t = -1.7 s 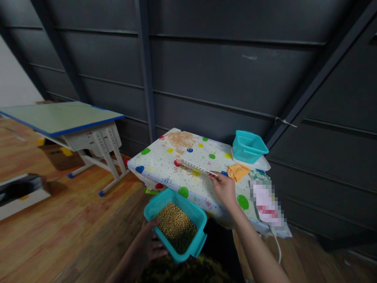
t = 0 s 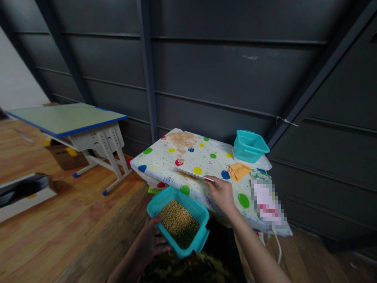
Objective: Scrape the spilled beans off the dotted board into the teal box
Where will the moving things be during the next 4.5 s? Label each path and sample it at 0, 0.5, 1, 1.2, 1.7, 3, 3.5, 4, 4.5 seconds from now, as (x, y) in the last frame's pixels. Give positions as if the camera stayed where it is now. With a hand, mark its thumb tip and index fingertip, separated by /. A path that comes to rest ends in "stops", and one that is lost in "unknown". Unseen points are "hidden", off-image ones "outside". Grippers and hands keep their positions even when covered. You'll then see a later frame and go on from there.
teal box with beans: (178, 222) (178, 221) (176, 217) (176, 217) (176, 216) (174, 214) stops
white slotted plastic scraper: (194, 175) (208, 176) (200, 197) (194, 201) (200, 179) (190, 170) (189, 172) (188, 179) (195, 184)
small cluster of beans: (186, 175) (183, 173) (183, 173) (183, 173) (183, 173) (178, 170) (177, 173) (176, 179) (177, 180)
right hand: (207, 180)/(201, 179) (219, 184)/(215, 183) (220, 207)/(208, 201) (218, 215)/(202, 207) (213, 188)/(207, 186) (201, 178)/(197, 177) (199, 180)/(195, 181) (199, 184)/(193, 183) (210, 193)/(203, 191)

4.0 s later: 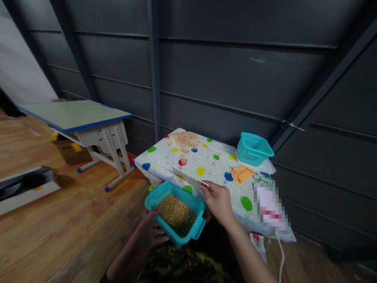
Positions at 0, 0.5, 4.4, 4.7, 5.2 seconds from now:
white slotted plastic scraper: (191, 178) (199, 184) (195, 186) (197, 183) (192, 182)
right hand: (202, 184)/(196, 183) (213, 193)/(205, 191) (206, 196)/(201, 200) (207, 193)/(202, 198) (201, 192)/(198, 203)

